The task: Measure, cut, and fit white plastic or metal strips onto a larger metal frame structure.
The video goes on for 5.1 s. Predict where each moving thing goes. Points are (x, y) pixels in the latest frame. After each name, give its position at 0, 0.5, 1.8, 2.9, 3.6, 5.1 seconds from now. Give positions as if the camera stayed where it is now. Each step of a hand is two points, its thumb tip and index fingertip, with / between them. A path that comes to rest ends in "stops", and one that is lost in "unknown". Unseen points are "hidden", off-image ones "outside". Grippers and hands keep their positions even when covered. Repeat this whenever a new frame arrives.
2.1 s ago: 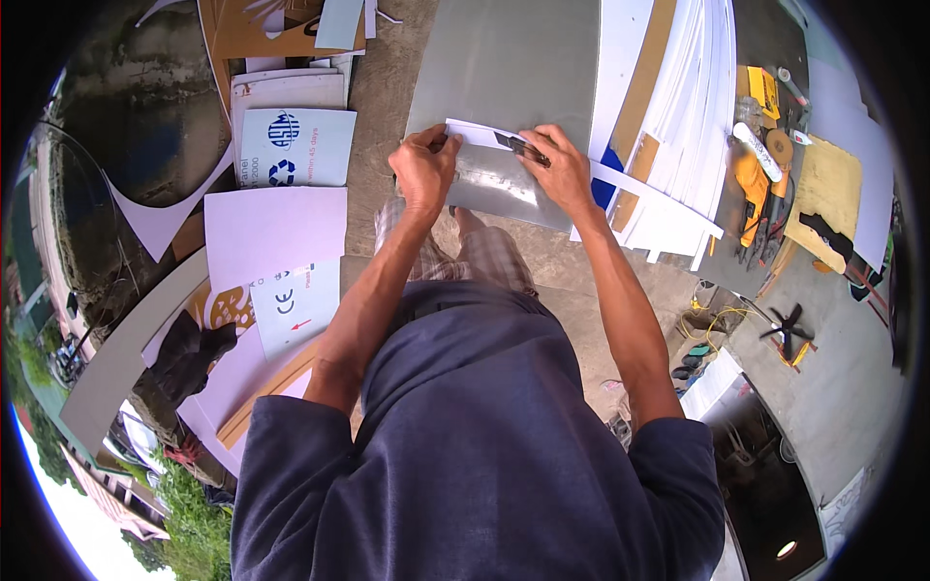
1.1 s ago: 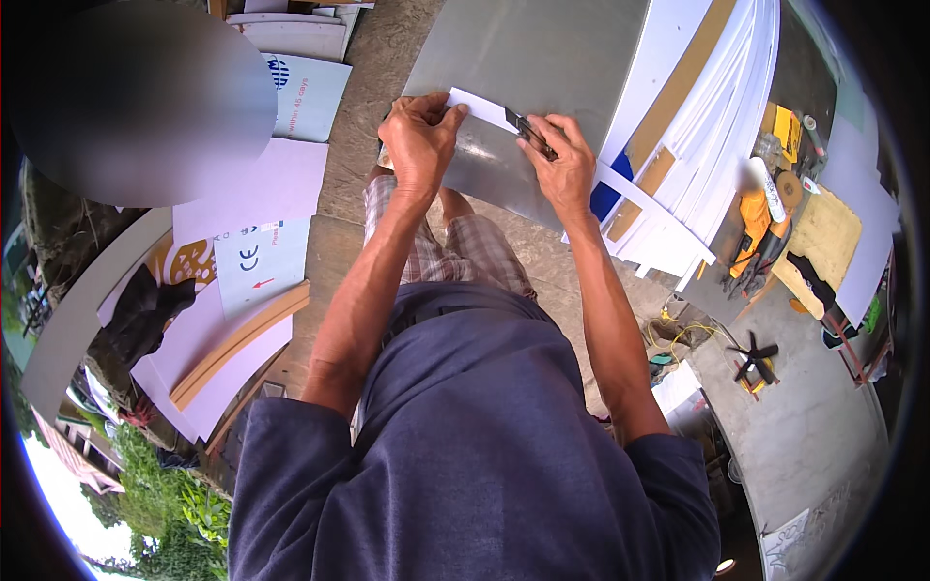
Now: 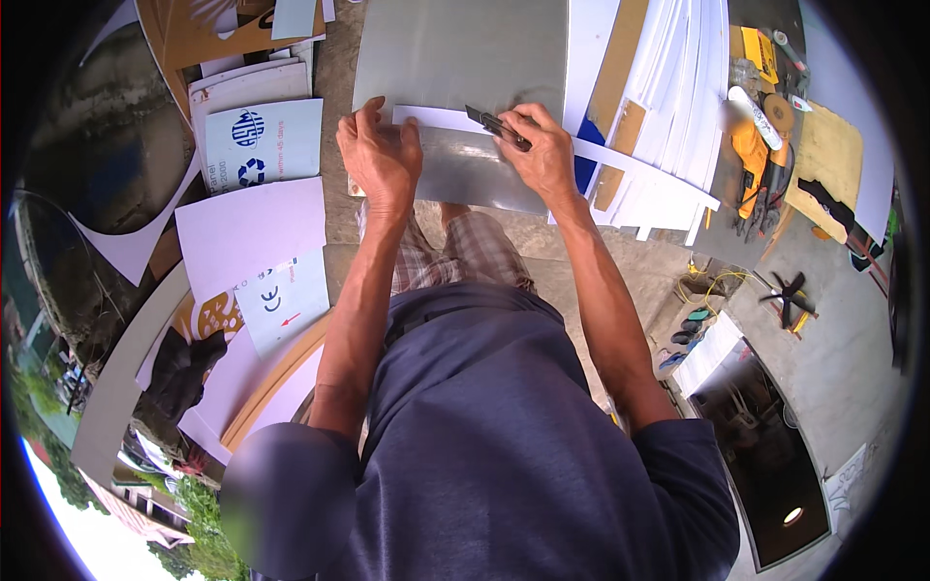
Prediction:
black utility knife: (498, 128) (492, 128) (497, 148) (489, 157) (499, 169) (532, 171)
long white strip: (577, 147) (580, 147) (602, 152) (595, 148) (606, 153) (606, 153)
short white template strip: (443, 118) (438, 119) (449, 122) (440, 124) (446, 124) (480, 149)
left hand: (410, 125)/(386, 105) (471, 138)/(475, 121) (479, 140)/(480, 119) (472, 138)/(478, 121) (473, 134)/(477, 120) (497, 172)/(537, 102)
right hand: (501, 139)/(503, 117) (500, 138)/(502, 116) (489, 163)/(496, 171) (476, 174)/(490, 182) (490, 186)/(493, 195) (513, 177)/(528, 155)

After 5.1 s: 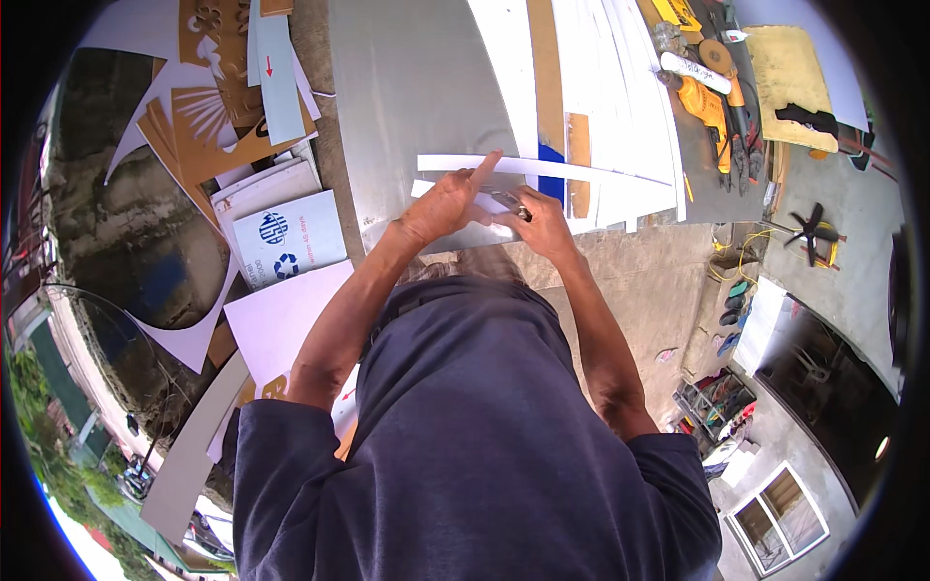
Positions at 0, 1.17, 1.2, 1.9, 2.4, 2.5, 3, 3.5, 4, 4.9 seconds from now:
black utility knife: (510, 205) (499, 178) (499, 178) (501, 176) (469, 190) (460, 195) (466, 190) (470, 180) (487, 178) (473, 205)
long white strip: (549, 168) (557, 171) (557, 171) (556, 172) (543, 183) (535, 188) (522, 188) (529, 187) stops
short white template strip: (462, 200) (457, 170) (456, 171) (456, 173) (439, 181) (431, 186) (429, 188) stops
left hand: (483, 215)/(493, 146) (423, 178)/(411, 173) (422, 178)/(410, 172) (416, 180)/(407, 174) (398, 188)/(388, 183) (390, 192)/(380, 187) (392, 193)/(383, 189) (411, 199)/(409, 181) (450, 196)/(452, 185) (433, 199)/(463, 188)
right hand: (496, 215)/(503, 193) (499, 183)/(497, 162) (499, 183)/(497, 162) (500, 185)/(500, 163) (482, 194)/(483, 174) (474, 197)/(475, 178) (476, 198)/(474, 182) (470, 197)/(479, 186) (478, 192)/(489, 188) (466, 224)/(476, 231)

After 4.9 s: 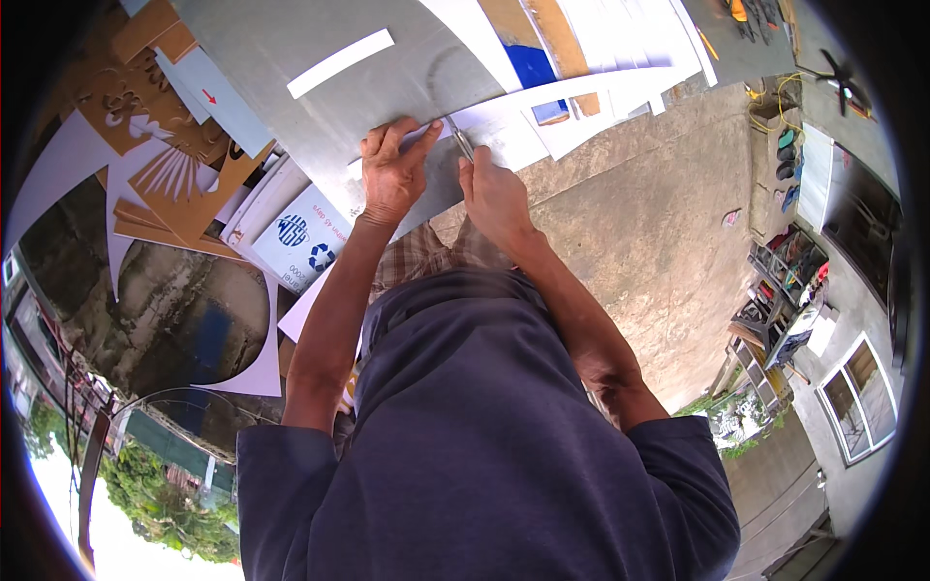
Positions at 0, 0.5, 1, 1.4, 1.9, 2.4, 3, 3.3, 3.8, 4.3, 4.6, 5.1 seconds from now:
black utility knife: (462, 141) (459, 147) (465, 161) (531, 134) (480, 122) (513, 99) (488, 108) (498, 105) (498, 107) (485, 109) stops
long white strip: (520, 99) (518, 98) (557, 95) (557, 95) (532, 105) (498, 108) stops
short white template strip: (398, 147) (399, 149) (399, 145) (392, 145) (347, 89) (373, 102) (423, 117) (435, 120) stops
short white strip piece: hidden hidden hidden hidden (350, 83) (332, 62) stops
left hand: (415, 152)/(441, 128) (419, 154)/(443, 129) (418, 151)/(444, 127) (412, 150)/(410, 112) (367, 90)/(357, 54) (391, 109)/(379, 72) (408, 144)/(372, 119) (389, 149)/(367, 140) (401, 143)/(381, 142) (394, 141)/(378, 142) stops
right hand: (462, 165)/(477, 167) (456, 170)/(474, 173) (463, 185)/(479, 191) (518, 151)/(533, 136) (482, 133)/(479, 105) (490, 118)/(493, 103) (485, 117)/(479, 96) (496, 114)/(488, 93) (500, 114)/(488, 93) (489, 116)/(480, 95) stops

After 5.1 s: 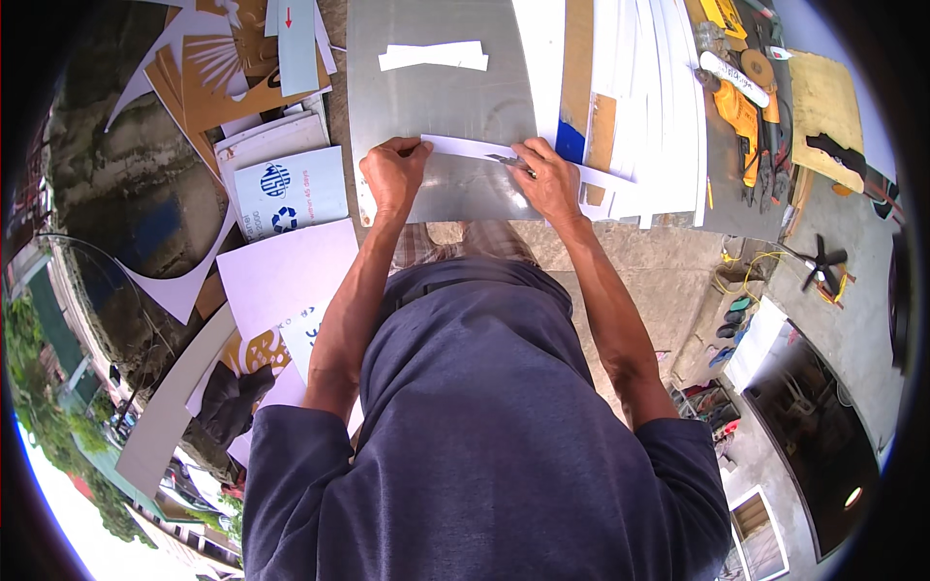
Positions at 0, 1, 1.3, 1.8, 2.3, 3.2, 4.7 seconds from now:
black utility knife: (513, 163) (511, 160) (545, 149) (523, 174) (514, 175) (509, 175) (497, 182)
long white strip: (533, 160) (531, 159) (530, 161) (540, 164) (540, 164) (542, 167) (521, 183)
short white template strip: (468, 147) (466, 147) (467, 149) (466, 149) (464, 150) (463, 152) (389, 80)
left hand: (429, 145)/(416, 142) (489, 162)/(496, 142) (489, 163)/(498, 144) (486, 164)/(497, 145) (485, 165)/(497, 148) (486, 167)/(495, 148) (399, 94)/(400, 67)
right hand: (513, 168)/(516, 150) (516, 166)/(514, 147) (528, 160)/(535, 145) (516, 187)/(519, 194) (506, 189)/(515, 193) (494, 196)/(507, 199) (501, 191)/(511, 174)

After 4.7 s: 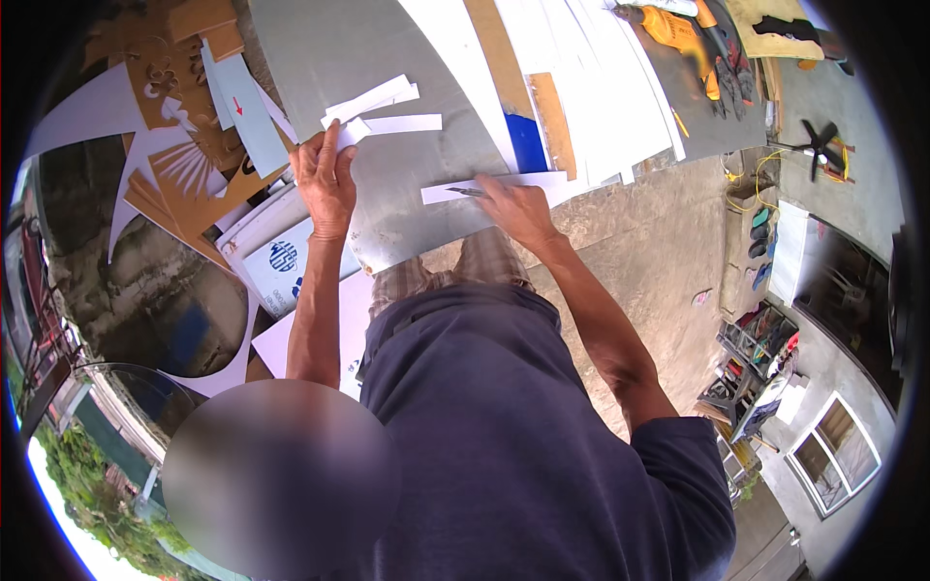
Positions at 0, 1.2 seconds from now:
black utility knife: (474, 193) (489, 176)
long white strip: (496, 186) (468, 183)
short white template strip: (337, 141) (435, 179)
left hand: (352, 149)/(342, 126) (410, 205)/(391, 196)

